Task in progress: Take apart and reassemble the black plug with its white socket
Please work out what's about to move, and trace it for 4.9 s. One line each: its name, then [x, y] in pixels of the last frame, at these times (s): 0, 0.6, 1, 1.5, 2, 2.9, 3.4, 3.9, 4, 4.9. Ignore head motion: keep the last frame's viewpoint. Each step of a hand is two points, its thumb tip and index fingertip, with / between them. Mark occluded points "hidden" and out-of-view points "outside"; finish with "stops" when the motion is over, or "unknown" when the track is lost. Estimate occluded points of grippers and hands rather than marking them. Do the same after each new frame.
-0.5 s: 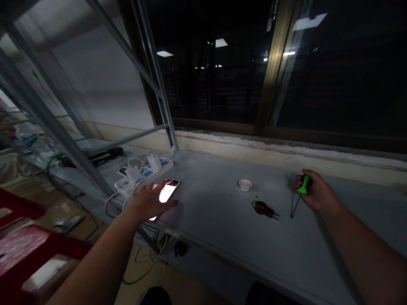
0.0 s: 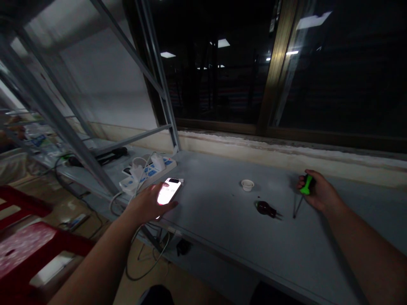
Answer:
green and black screwdriver: [302, 190] [300, 188] [294, 189] [288, 187] stops
black plug body: [266, 209] [266, 209] [266, 209] [267, 210] [267, 182] [266, 178] [265, 178] [263, 178] [263, 179] [261, 181]
left hand: [176, 202]/[168, 187] [248, 174]/[250, 167] [248, 171]/[248, 170] [266, 216]/[280, 209] [270, 186]/[268, 177] [268, 184]/[266, 177] [268, 183]/[264, 176] [268, 184]/[263, 178] [269, 184]/[262, 179] [268, 189]/[262, 180]

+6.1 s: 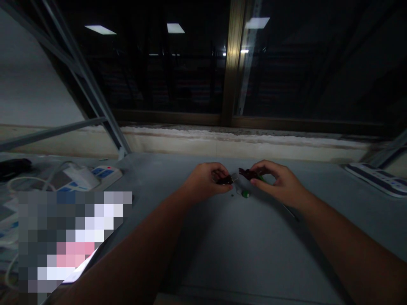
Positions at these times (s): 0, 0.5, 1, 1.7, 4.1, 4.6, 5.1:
black plug body: [225, 180] [225, 182] [227, 183] [189, 187] stops
black plug cover half: [248, 174] [246, 183] stops
left hand: [233, 189]/[229, 181] [232, 192]/[233, 181] [234, 193]/[236, 182] [208, 162]/[201, 165] [191, 155]/[189, 154] stops
right hand: [252, 181]/[251, 174] [248, 186]/[246, 179] [246, 183]/[244, 186] [260, 170]/[259, 172] [273, 165]/[274, 166] stops

